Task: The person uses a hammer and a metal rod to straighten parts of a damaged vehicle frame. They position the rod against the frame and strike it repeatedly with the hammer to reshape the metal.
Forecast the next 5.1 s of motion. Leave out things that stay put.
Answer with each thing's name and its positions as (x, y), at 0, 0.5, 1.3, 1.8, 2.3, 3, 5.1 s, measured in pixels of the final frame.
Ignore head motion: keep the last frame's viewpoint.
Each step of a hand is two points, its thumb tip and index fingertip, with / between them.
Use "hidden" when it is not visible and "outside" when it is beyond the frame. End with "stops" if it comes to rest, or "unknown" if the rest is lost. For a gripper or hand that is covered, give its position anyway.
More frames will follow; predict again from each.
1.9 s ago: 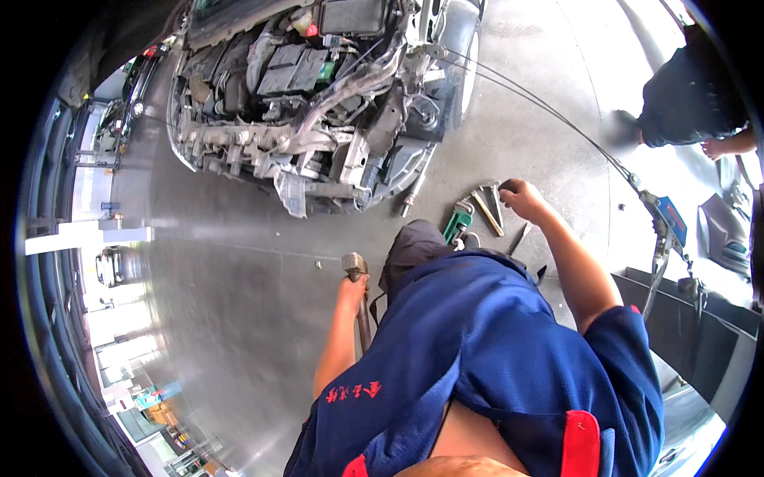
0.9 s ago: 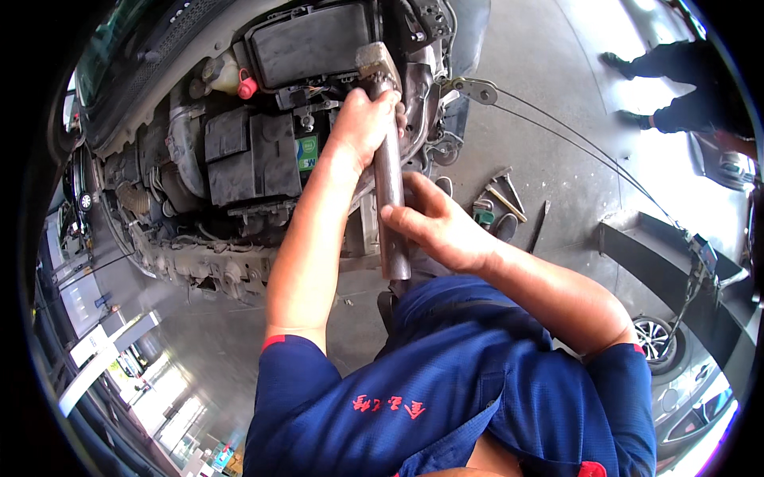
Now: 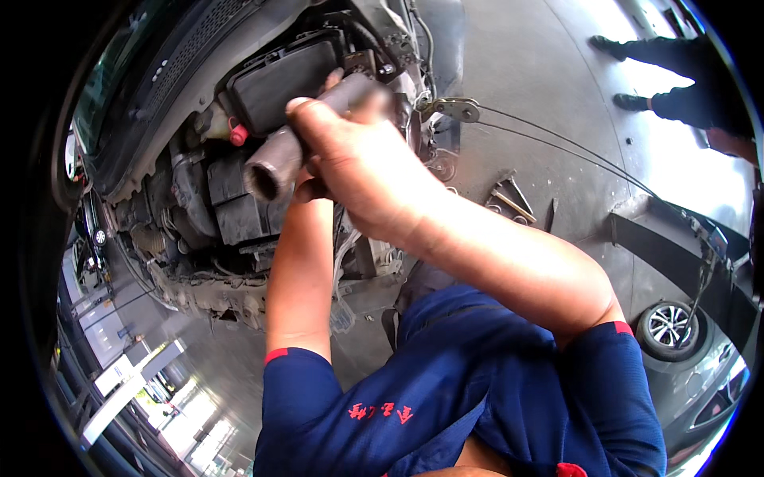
sledgehammer with metal pipe handle: (320, 117) (290, 125) (293, 143) (367, 156) (370, 131) (289, 138) hidden
wooden-handled body hammer: (511, 204) (511, 204) (511, 204) (511, 204) (511, 204) (511, 204) (526, 229)
left hand: (329, 96)/(338, 79) (351, 75)/(331, 72) (359, 73)/(338, 73) (384, 93)/(358, 83) (377, 99)/(341, 80) (351, 76)/(338, 82) unknown
right hand: (291, 110)/(292, 139) (508, 241)/(506, 232) (525, 232)/(518, 231) (354, 217)/(355, 196) (351, 170)/(355, 173) (350, 167)/(337, 206) (519, 235)/(520, 239)

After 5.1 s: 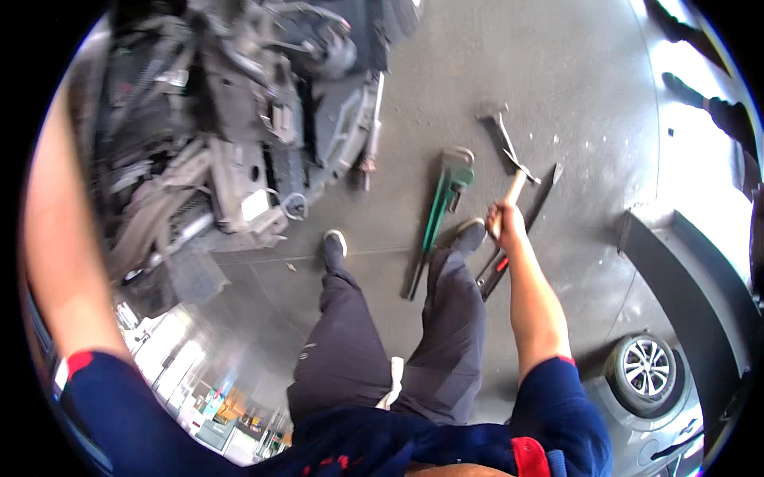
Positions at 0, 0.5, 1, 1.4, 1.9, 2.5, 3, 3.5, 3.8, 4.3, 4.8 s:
wooden-handled body hammer: (511, 197) (480, 230) (445, 39) outside outside outside outside outside outside outside outside
right hand: (498, 204)/(498, 210) (432, 324)/(446, 307) unknown

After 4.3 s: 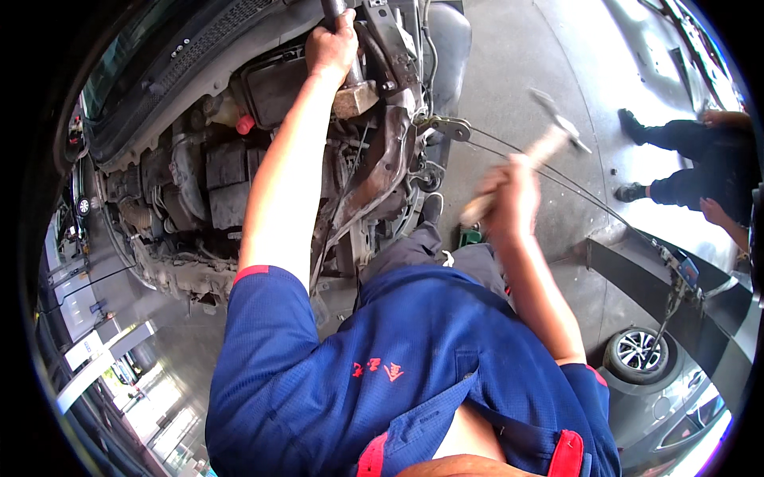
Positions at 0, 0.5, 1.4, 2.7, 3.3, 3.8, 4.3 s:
wooden-handled body hammer: (523, 167) (514, 161) (541, 171) (515, 156) (570, 172) (573, 175) (501, 165)
left hand: (355, 14)/(342, 38) (348, 11)/(330, 26) (350, 12)/(337, 24) (351, 17)/(342, 29) stops
right hand: (505, 157)/(499, 167) (497, 154)/(495, 166) (528, 156)/(521, 168) (510, 155)/(507, 169) (563, 153)/(552, 162) (563, 154)/(551, 163) (514, 146)/(504, 157)

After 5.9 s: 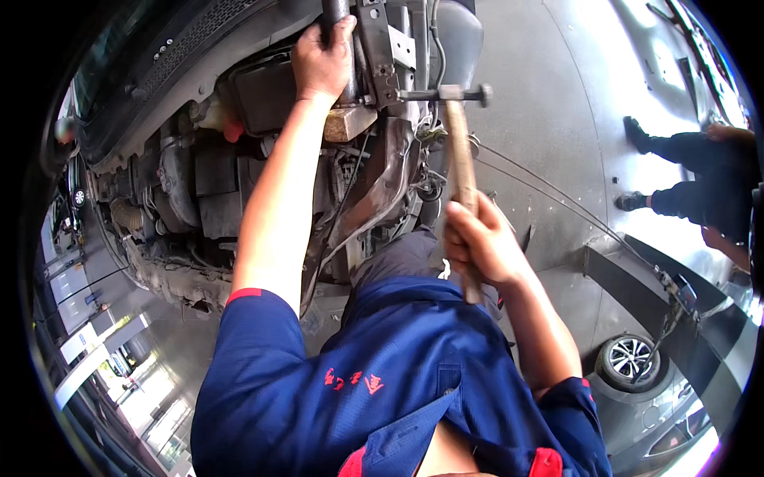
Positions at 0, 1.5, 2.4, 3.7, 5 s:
sledgehammer with metal pipe handle: (340, 43) (341, 341) (429, 318) (329, 244) (270, 143)
wooden-handled body hammer: (463, 185) (494, 297) (494, 292) (624, 232) (485, 207)
left hand: (338, 24)/(341, 23) (358, 322)/(351, 315) (391, 360)/(394, 301) (339, 195)/(339, 193) (309, 129)/(312, 127)
right hand: (459, 204)/(464, 214) (468, 276)/(461, 259) (483, 258)/(483, 256) (647, 226)/(619, 196) (476, 216)/(469, 218)

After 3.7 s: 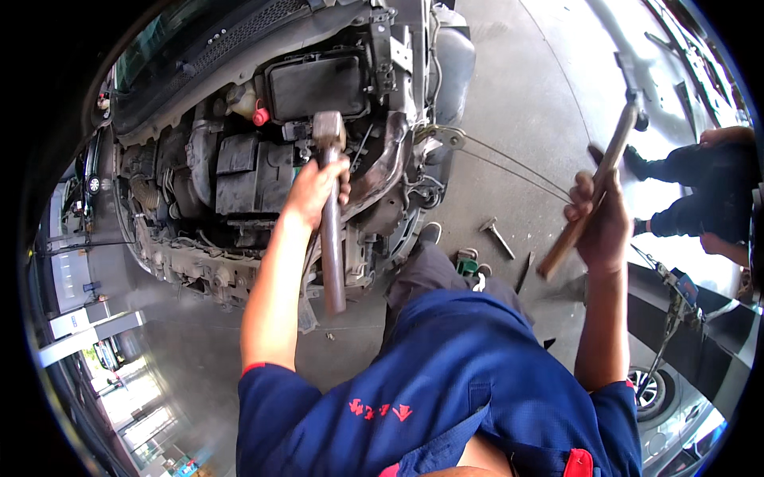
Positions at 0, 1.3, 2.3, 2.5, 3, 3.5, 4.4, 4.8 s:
sledgehammer with metal pipe handle: (331, 209) (296, 120) (316, 111) (317, 117) (312, 121) (318, 123) (320, 114) (318, 124)
wooden-handled body hammer: (597, 185) (467, 173) (460, 159) (445, 156) (505, 148) (462, 142) (463, 142) (484, 144)
left hand: (345, 164)/(346, 166) (329, 112)/(331, 114) (346, 117)/(342, 88) (342, 121)/(342, 100) (337, 121)/(336, 104) (340, 116)/(342, 105) (338, 127)/(340, 97) (341, 129)/(337, 105)
right hand: (616, 172)/(587, 154) (458, 177)/(455, 186) (454, 155)/(447, 158) (434, 156)/(431, 162) (505, 146)/(496, 144) (454, 150)/(456, 163) (477, 151)/(439, 167) (481, 154)/(462, 148)

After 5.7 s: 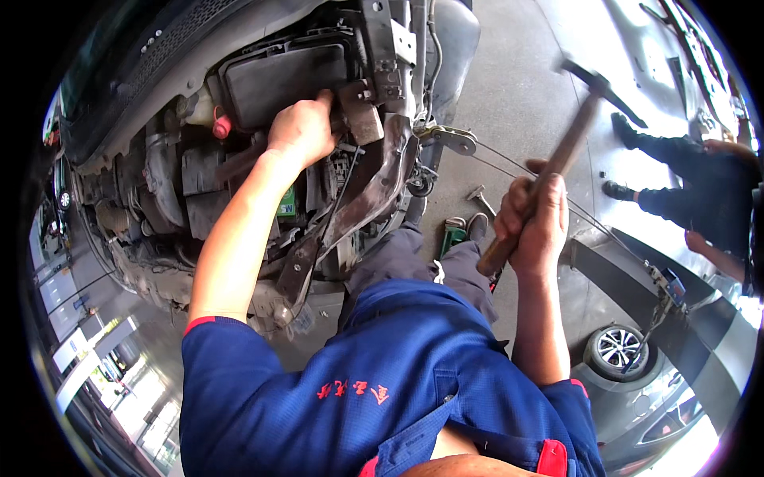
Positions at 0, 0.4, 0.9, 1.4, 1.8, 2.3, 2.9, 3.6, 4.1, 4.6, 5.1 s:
sledgehammer with metal pipe handle: (296, 140) (299, 139) (301, 134) (310, 131) (309, 132) (304, 137) (301, 136) (308, 142) (312, 145) (307, 150) (316, 146)
wooden-handled body hammer: (553, 171) (542, 173) (551, 182) (455, 150) (462, 140) (479, 150) (528, 175) (441, 169) (419, 163) (406, 169) (428, 177)
left hand: (330, 128)/(326, 101) (333, 127)/(327, 103) (340, 124)/(332, 100) (340, 124)/(334, 99) (342, 127)/(334, 100) (335, 128)/(329, 103) (337, 127)/(328, 103) (332, 129)/(330, 109) (341, 136)/(333, 124) (340, 138)/(332, 128) (350, 138)/(340, 125)
right hand: (551, 176)/(522, 166) (539, 177)/(519, 174) (521, 187)/(504, 185) (459, 183)/(459, 181) (467, 154)/(464, 159) (472, 160)/(458, 166) (528, 167)/(503, 171) (441, 180)/(435, 196) (413, 196)/(428, 186) (400, 212)/(412, 202) (398, 209)/(413, 187)

